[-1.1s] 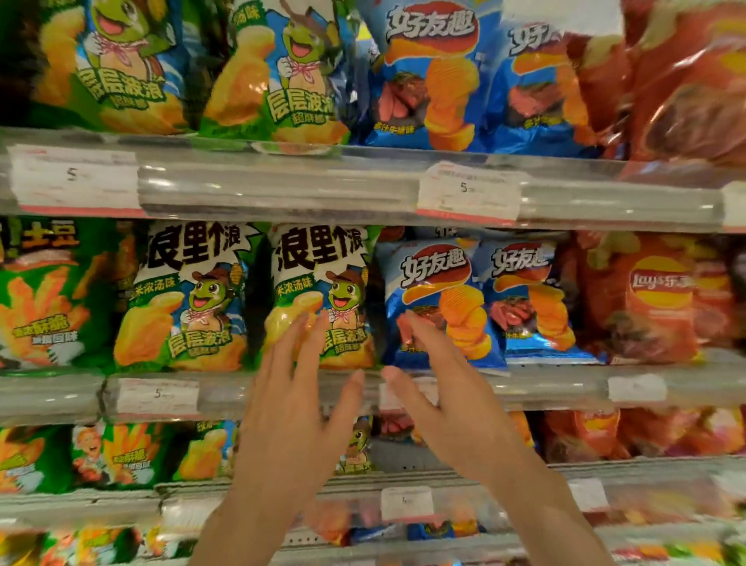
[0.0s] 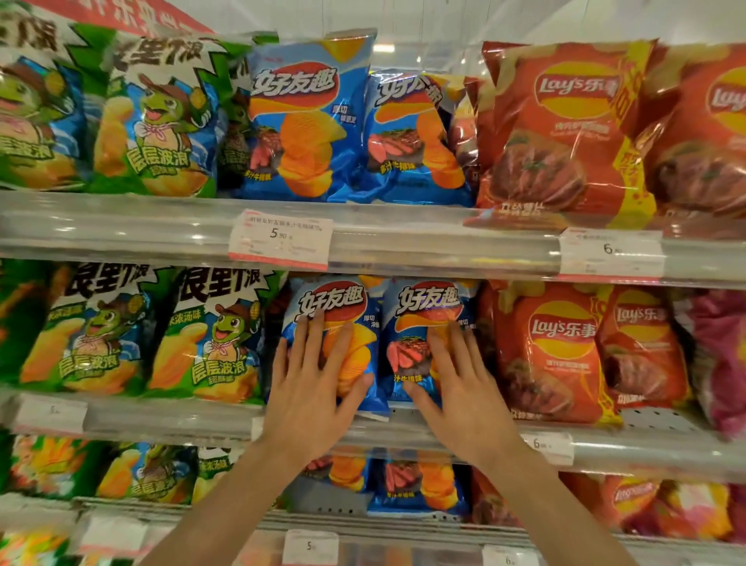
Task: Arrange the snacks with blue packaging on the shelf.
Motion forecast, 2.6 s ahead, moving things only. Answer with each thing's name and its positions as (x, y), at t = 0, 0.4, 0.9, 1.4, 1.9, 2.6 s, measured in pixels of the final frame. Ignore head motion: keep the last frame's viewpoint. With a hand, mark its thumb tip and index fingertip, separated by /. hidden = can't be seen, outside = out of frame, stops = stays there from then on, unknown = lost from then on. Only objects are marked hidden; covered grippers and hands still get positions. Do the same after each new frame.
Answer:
left hand: (366, 373)/(346, 323) (362, 376)/(339, 323) (374, 341)/(361, 293) (366, 337)/(361, 296) (348, 341)/(342, 300) (355, 347)/(342, 303)
right hand: (407, 378)/(431, 333) (414, 386)/(433, 324) (409, 374)/(431, 323) (407, 351)/(430, 305) (402, 346)/(423, 302) (395, 348)/(414, 303)

